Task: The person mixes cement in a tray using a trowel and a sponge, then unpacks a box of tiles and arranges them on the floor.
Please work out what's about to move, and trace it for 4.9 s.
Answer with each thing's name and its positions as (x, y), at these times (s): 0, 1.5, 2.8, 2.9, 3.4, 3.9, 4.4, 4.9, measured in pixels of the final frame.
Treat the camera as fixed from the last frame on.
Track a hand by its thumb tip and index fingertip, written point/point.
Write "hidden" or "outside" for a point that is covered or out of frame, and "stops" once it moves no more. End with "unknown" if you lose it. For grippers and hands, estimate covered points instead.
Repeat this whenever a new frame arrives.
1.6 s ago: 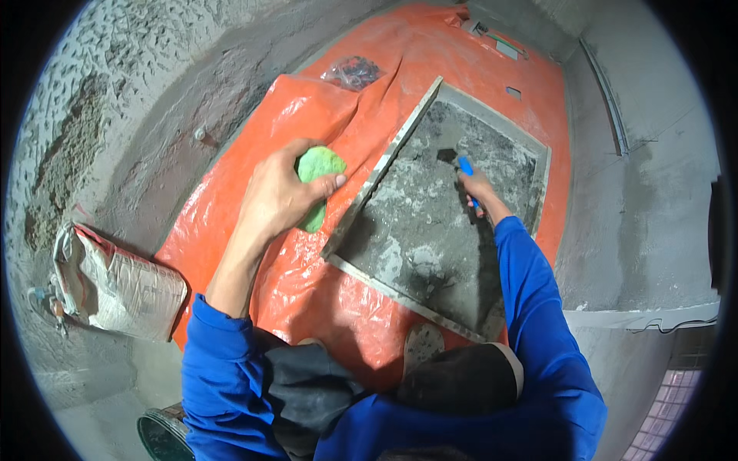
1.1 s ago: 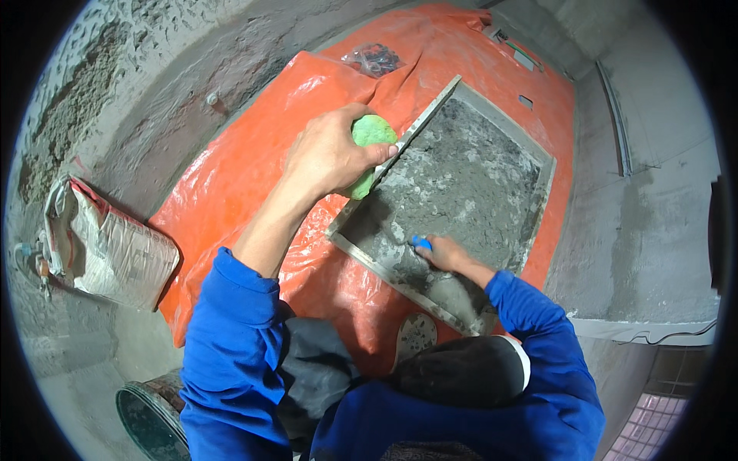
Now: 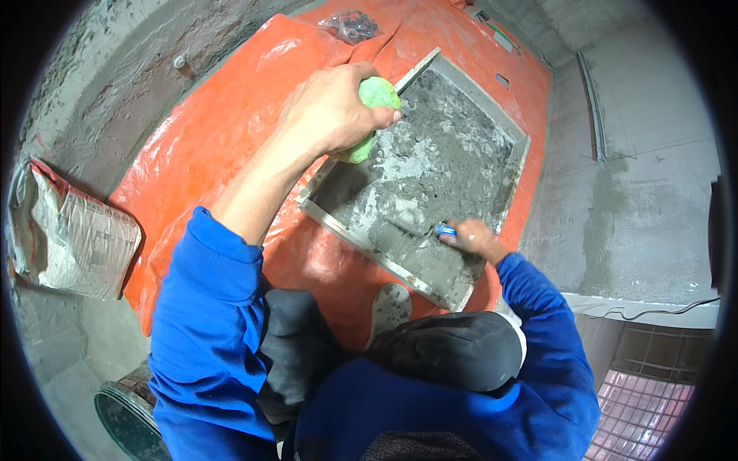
green sponge: (372, 115) (360, 112) (341, 118) (342, 118) (337, 122) (376, 124) (157, 165) (190, 122)
blue-handled trowel: (437, 229) (426, 200) (420, 194) (409, 194) (422, 143) (477, 184) (508, 166) (466, 184)
left hand: (393, 118)/(371, 85) (377, 114)/(356, 88) (364, 119)/(344, 94) (364, 119)/(344, 93) (361, 122)/(341, 97) (397, 127)/(381, 100) (180, 149)/(163, 135) (215, 101)/(196, 90)
right hand: (443, 239)/(452, 229) (441, 211)/(442, 209) (411, 199)/(409, 205) (401, 203)/(400, 209) (413, 143)/(411, 149) (470, 198)/(468, 192) (509, 173)/(511, 173) (486, 199)/(483, 189)

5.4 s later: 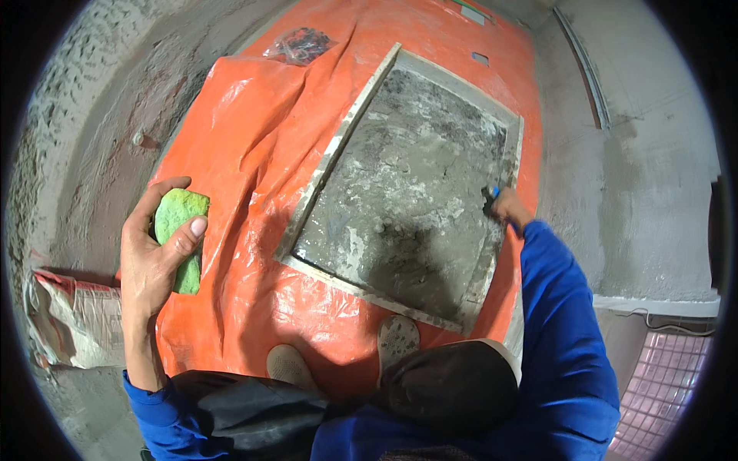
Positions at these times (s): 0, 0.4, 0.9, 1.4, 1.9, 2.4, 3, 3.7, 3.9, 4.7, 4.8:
green sponge: (181, 237) (283, 179) (298, 154) (277, 175) (171, 239) (198, 216) (216, 211) (238, 206) (216, 200) (300, 174) (295, 171)
blue-handled trowel: (492, 192) (453, 206) (463, 248) (496, 185) (438, 148) (486, 205) (440, 209) (497, 234) (483, 263) (457, 246) (469, 264)
left hand: (204, 221)/(189, 188) (313, 174)/(292, 138) (325, 147)/(303, 123) (298, 168)/(281, 139) (192, 218)/(174, 195) (223, 199)/(201, 171) (237, 200)/(217, 163) (255, 199)/(234, 154) (225, 191)/(200, 145) (314, 170)/(281, 128) (311, 169)/(284, 126)
right hand: (494, 208)/(496, 208) (466, 223)/(467, 213) (462, 248)/(474, 256) (490, 189)/(507, 192) (452, 159)/(450, 153) (502, 218)/(502, 206) (452, 227)/(453, 214) (492, 250)/(497, 253) (474, 279)/(478, 283) (474, 267)/(478, 257) (475, 285)/(484, 277)

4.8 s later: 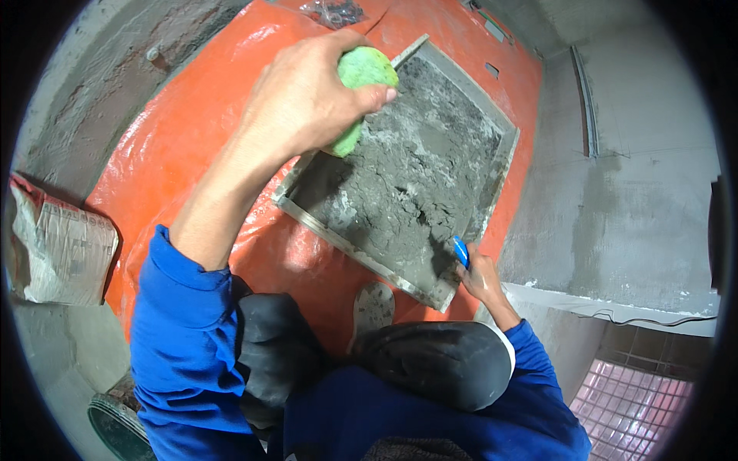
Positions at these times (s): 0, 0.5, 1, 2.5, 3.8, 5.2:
green sponge: (361, 95) (368, 101) (318, 102) (168, 151) (311, 96) (342, 90)
blue-handled trowel: (455, 241) (442, 190) (499, 173) (426, 169) (433, 234) (522, 158)
left hand: (384, 94)/(360, 55) (397, 97)/(372, 59) (350, 97)/(328, 68) (201, 122)/(176, 105) (352, 88)/(321, 62) (376, 86)/(345, 56)
right hand: (459, 262)/(467, 256) (440, 195)/(451, 200) (498, 182)/(506, 183) (442, 188)/(440, 176) (440, 257)/(443, 236) (508, 181)/(508, 188)

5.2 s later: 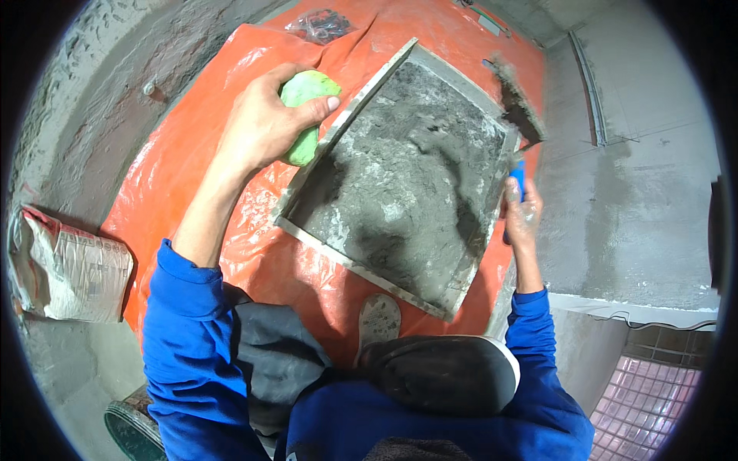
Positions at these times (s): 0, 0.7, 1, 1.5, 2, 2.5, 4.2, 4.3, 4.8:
green sponge: (307, 113) (297, 113) (308, 123) (362, 140) (302, 132) (308, 128) (307, 132) (302, 124) (281, 121)
blue-handled trowel: (519, 156) (502, 105) (455, 161) (468, 154) (497, 105) (454, 159) (482, 203) (493, 225) (336, 222)
left hand: (335, 105)/(309, 77) (330, 103)/(303, 77) (336, 115)/(308, 83) (377, 137)/(362, 99) (327, 125)/(306, 94) (331, 121)/(308, 90) (335, 128)/(308, 99) (328, 118)/(301, 92) (313, 112)/(286, 81)
right hand: (505, 182)/(507, 189) (486, 141)/(496, 136) (465, 185)/(467, 177) (496, 174)/(496, 166) (473, 127)/(484, 128) (460, 177)/(466, 174) (483, 211)/(499, 212) (488, 232)/(501, 235) (338, 241)/(342, 238)

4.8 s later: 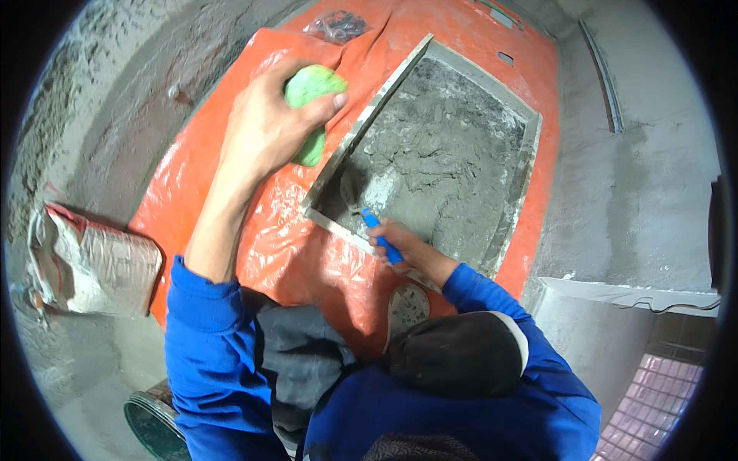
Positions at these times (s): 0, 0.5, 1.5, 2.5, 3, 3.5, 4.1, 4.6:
green sponge: (311, 111) (298, 122) (381, 109) (365, 110) (333, 127) (360, 123) (392, 123) (358, 130)
blue-handled trowel: (364, 213) (430, 175) (450, 196) (495, 267) (456, 193) (516, 194) (499, 231) (437, 198)
left hand: (341, 101)/(313, 75) (325, 112)/(296, 90) (399, 108)/(370, 79) (393, 105)/(373, 75) (372, 120)/(350, 90) (394, 119)/(373, 88) (424, 125)/(404, 90) (389, 125)/(368, 95)
right hand: (367, 231)/(371, 229) (430, 186)/(432, 191) (443, 210)/(453, 202) (483, 290)/(487, 272) (440, 202)/(439, 204) (507, 213)/(511, 208) (484, 253)/(490, 243) (431, 207)/(436, 216)

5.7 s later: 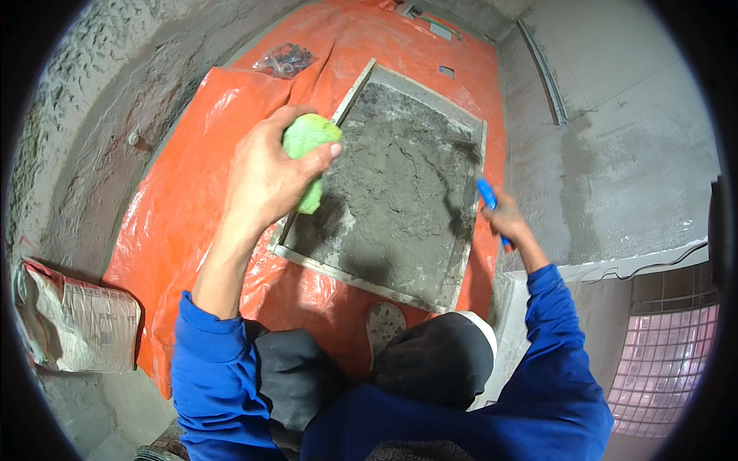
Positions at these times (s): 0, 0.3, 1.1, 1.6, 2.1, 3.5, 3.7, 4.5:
green sponge: (310, 157) (235, 178) (316, 153) (351, 148) (326, 147) (117, 297) (137, 251) (139, 263)
blue-handled trowel: (480, 181) (479, 171) (442, 194) (431, 186) (463, 138) (418, 121) (391, 140) (459, 163)
left hand: (334, 149)/(311, 120) (262, 165)/(241, 137) (347, 144)/(319, 117) (373, 143)/(349, 119) (351, 140)/(326, 112) (120, 271)/(101, 265) (152, 226)/(125, 216) (157, 237)/(124, 216)
right hand: (484, 213)/(484, 200) (484, 184)/(487, 182) (461, 207)/(460, 199) (428, 188)/(442, 193) (459, 145)/(476, 153) (431, 128)/(429, 124) (412, 141)/(405, 138) (464, 173)/(469, 167)

